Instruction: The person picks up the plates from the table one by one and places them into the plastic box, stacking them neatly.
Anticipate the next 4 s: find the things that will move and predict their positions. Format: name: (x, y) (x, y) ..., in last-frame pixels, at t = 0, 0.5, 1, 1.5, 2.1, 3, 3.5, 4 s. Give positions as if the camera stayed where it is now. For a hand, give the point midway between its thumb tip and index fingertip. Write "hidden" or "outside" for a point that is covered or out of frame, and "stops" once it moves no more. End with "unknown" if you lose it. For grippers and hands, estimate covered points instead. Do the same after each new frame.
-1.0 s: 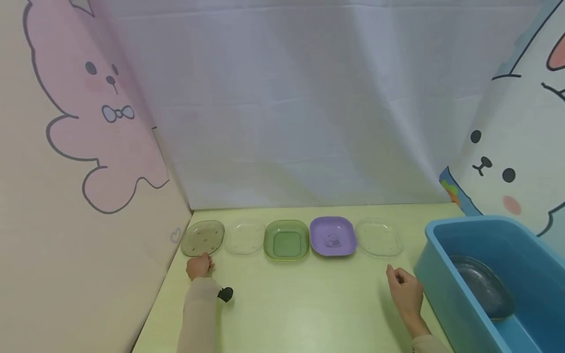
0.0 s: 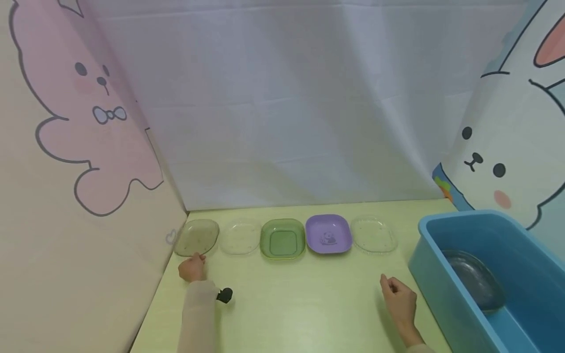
smoky gray transparent plate: (197, 238) (208, 217) (256, 232) (283, 256) (314, 263) (320, 270) (319, 271) (322, 266)
left hand: (200, 256) (204, 242) (238, 256) (260, 276) (286, 280) (293, 286) stops
right hand: (383, 284) (377, 283) (374, 283) (372, 281) (373, 280) (352, 280) (346, 284) (351, 278)

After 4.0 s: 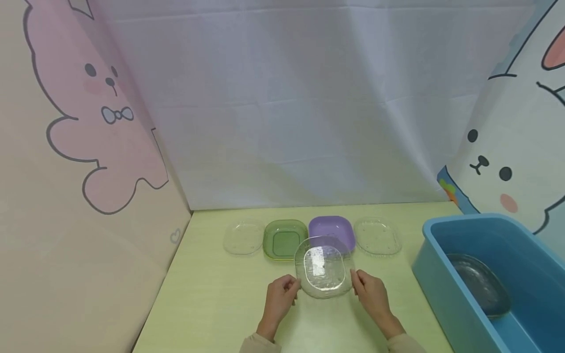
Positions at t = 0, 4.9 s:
left hand: (300, 285) (277, 299)

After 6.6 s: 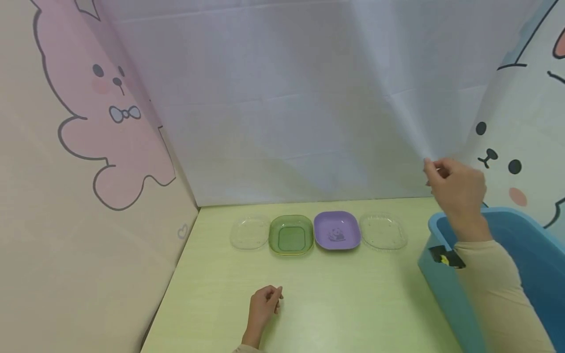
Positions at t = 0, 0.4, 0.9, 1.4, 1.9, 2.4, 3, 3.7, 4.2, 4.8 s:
clear plastic plate: (250, 232) (250, 232) (250, 232) (250, 232) (250, 232) (250, 232) (248, 232) (243, 221) (263, 233) (298, 248)
left hand: (282, 292) (280, 292) (282, 292) (272, 279) (243, 251) (248, 251) (245, 250) (239, 244) (246, 250) (272, 258)
right hand: (427, 168) (390, 209) (383, 254) (379, 274) (388, 270) (386, 274) (385, 279) (384, 289) stops

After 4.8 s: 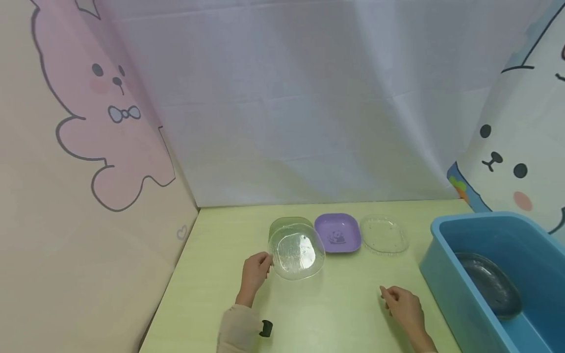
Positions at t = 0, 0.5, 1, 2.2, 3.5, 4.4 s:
clear plastic plate: (298, 251) (322, 262) (330, 274) (327, 266) (357, 177) (443, 173)
left hand: (271, 261) (294, 268) (302, 277) (299, 275) (295, 285) (290, 287)
right hand: (382, 295) (380, 294) (365, 289) (354, 282) (391, 197) (481, 188)

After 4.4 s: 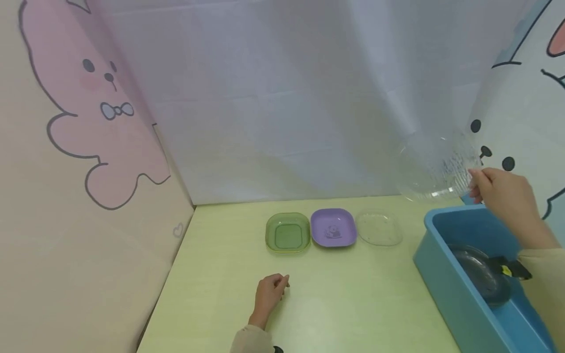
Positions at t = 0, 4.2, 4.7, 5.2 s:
clear plastic plate: (436, 167) (477, 274) stops
left hand: (288, 282) (281, 292) (280, 290) (279, 288)

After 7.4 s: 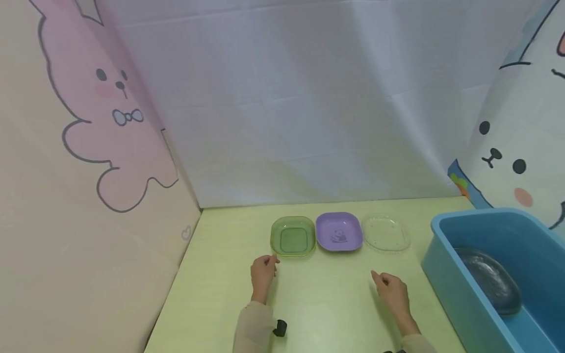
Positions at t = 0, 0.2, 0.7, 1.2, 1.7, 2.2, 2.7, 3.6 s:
green transparent plate: (293, 236) (293, 236) (293, 236) (293, 237) (289, 231) (296, 240) (305, 253) (327, 278)
left hand: (277, 260) (279, 254) (288, 258) (289, 257) (281, 256) (278, 259) (280, 265) (296, 276)
right hand: (376, 280) (377, 281) (382, 286) (384, 287) (384, 288) (384, 288) (380, 287) (364, 284)

